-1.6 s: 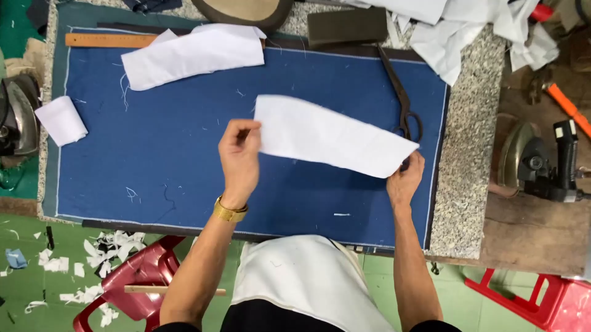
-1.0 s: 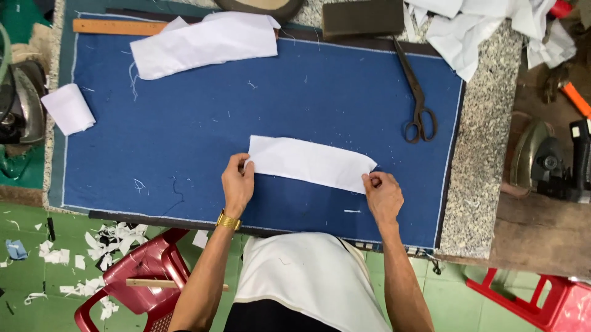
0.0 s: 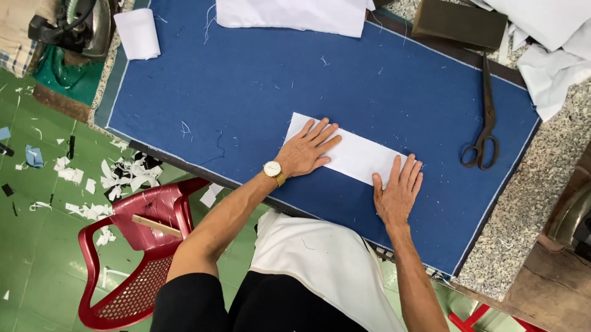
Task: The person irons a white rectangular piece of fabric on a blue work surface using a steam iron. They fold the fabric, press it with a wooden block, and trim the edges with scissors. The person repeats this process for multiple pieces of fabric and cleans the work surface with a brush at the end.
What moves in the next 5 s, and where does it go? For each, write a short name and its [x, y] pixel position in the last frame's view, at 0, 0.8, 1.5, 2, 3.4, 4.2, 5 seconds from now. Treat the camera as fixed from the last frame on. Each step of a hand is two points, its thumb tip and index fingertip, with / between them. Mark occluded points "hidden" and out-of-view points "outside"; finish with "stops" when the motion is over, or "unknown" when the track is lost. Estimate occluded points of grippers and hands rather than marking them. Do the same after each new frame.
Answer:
steam iron with black handle: [574, 221] [574, 221] [574, 221] outside [383, 180] [389, 183] [306, 142]
left hand: [332, 160]/[342, 136] [330, 154]/[335, 127] [330, 153]/[334, 125] [334, 153]/[338, 125] [313, 142]/[314, 115] [309, 140]/[315, 112] [246, 112]/[226, 93]
right hand: [374, 174]/[399, 158] [380, 172]/[404, 153] [572, 230]/outside outside [384, 153]/[398, 154] [375, 149]/[384, 148] [264, 124]/[281, 121]

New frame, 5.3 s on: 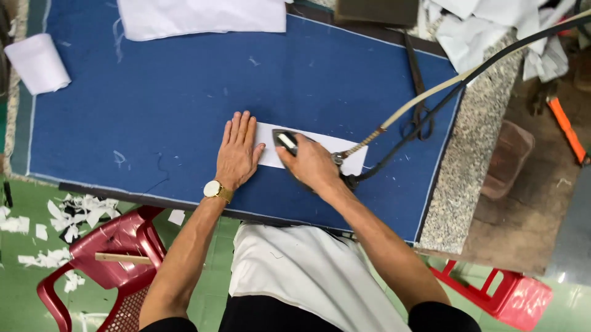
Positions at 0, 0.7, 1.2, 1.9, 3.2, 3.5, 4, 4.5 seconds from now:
white fabric strip: [314, 143] [314, 143] [314, 143] [314, 143] [302, 150] [307, 151] [430, 106] [317, 111]
steam iron with black handle: [309, 160] [364, 172] [248, 140] [299, 156] [533, 168] stops
left hand: [266, 144]/[254, 118] [270, 142]/[265, 116] [153, 109]/[139, 93] [249, 127]/[236, 106] [245, 143]/[232, 139] [249, 141]/[243, 140] [420, 97]/[414, 97] [256, 125]/[249, 120]
right hand: [278, 148]/[293, 143] [341, 162]/[352, 157] [201, 130]/[223, 125] [267, 146]/[282, 143] [565, 136]/[559, 157] [569, 139]/[578, 154] [419, 137]/[420, 123] [408, 131]/[416, 115]

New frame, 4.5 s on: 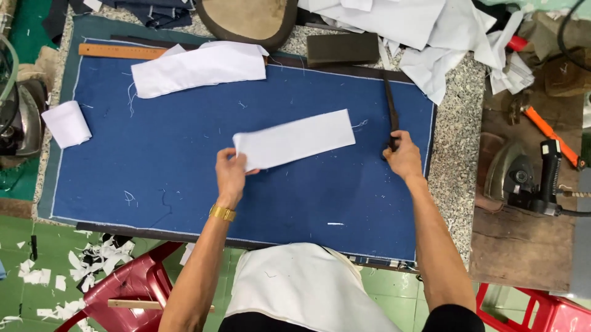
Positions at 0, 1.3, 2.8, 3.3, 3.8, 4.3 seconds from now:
white fabric strip: [295, 139] [265, 155] [265, 156] [270, 170] [272, 171] [295, 167]
large black scissors: [392, 115] [340, 185] [398, 141] stops
left hand: [242, 156]/[236, 152] [242, 181]/[240, 175] [218, 183]/[215, 188] [212, 185]/[206, 176] [216, 183]/[210, 176] [276, 167]/[274, 158]
right hand: [387, 150]/[392, 135] [339, 205]/[343, 200] [319, 154]/[325, 154] [327, 181]/[333, 183] [327, 181]/[335, 178] [331, 184]/[337, 176]

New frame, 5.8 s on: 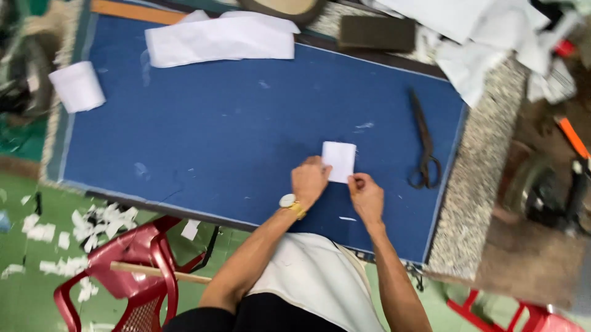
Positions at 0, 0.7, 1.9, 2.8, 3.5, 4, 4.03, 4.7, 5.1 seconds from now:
white fabric strip: [339, 161] [87, 89] [83, 90] stops
white fabric strip: [220, 41] [220, 41] [217, 38] [227, 46] [315, 167] [311, 169] [311, 169] [301, 139] [298, 166]
left hand: [330, 166]/[319, 167] [67, 99]/[54, 90] [153, 48]/[152, 47] [213, 57]/[213, 50] [309, 161]/[303, 156] [277, 188]/[272, 184] [275, 187]/[271, 184] [238, 139]/[245, 142] [246, 179]/[250, 176]
right hand: [350, 177]/[354, 177] [356, 173]/[355, 175] [360, 175]/[357, 176] [361, 175]/[359, 175] [379, 170]/[385, 163] [348, 140]/[343, 124] [344, 141]/[336, 125] [370, 158]/[367, 155] [369, 200]/[363, 188]

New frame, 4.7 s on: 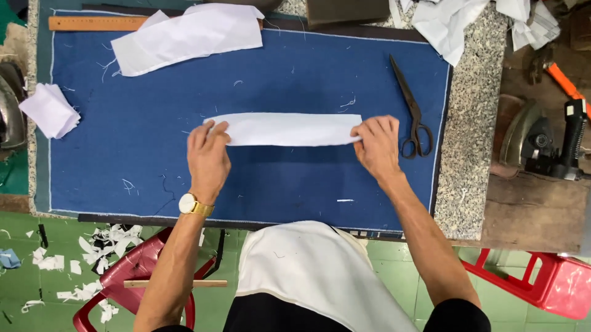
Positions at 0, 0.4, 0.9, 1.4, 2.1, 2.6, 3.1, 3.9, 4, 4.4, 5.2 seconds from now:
white fabric strip: [284, 129] [287, 158] stops
steam iron with black handle: [540, 143] [540, 143] [540, 143] [540, 143] [540, 143] [540, 143] [540, 143] [540, 143] [540, 143] [536, 140] [545, 168]
left hand: [219, 140]/[227, 141] [236, 179]/[240, 175] [275, 164]/[266, 139] [270, 166]/[263, 139] [269, 166]/[263, 140] [271, 164]/[264, 138] [268, 167]/[263, 140] [343, 198]/[343, 168] [351, 200]/[352, 170] [343, 195]/[340, 167] [252, 173]/[229, 154]
right hand: [358, 137]/[354, 135] [364, 179]/[356, 169] [309, 165]/[322, 140] [390, 140]/[416, 123] [328, 127]/[349, 103] [392, 174]/[421, 161] [474, 222]/[505, 227] [449, 163]/[482, 149] [482, 151]/[517, 143] [553, 138]/outside [550, 143]/[560, 158]

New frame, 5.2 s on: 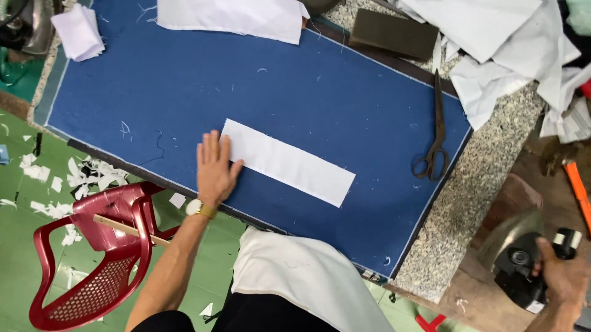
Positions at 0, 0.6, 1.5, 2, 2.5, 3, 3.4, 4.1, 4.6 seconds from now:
steam iron with black handle: [526, 261] [305, 185] [347, 195] [262, 164] [250, 145] [339, 195] stops
left hand: [243, 159]/[227, 134] [254, 151]/[250, 124] [251, 150]/[250, 121] [191, 122]/[174, 97] [193, 150]/[186, 139] [246, 165]/[243, 164] stops
right hand: [539, 240]/[543, 257] [284, 173]/[302, 165] [326, 192]/[338, 182] [221, 170]/[238, 163] [206, 143]/[227, 132] [314, 189]/[333, 180] stops

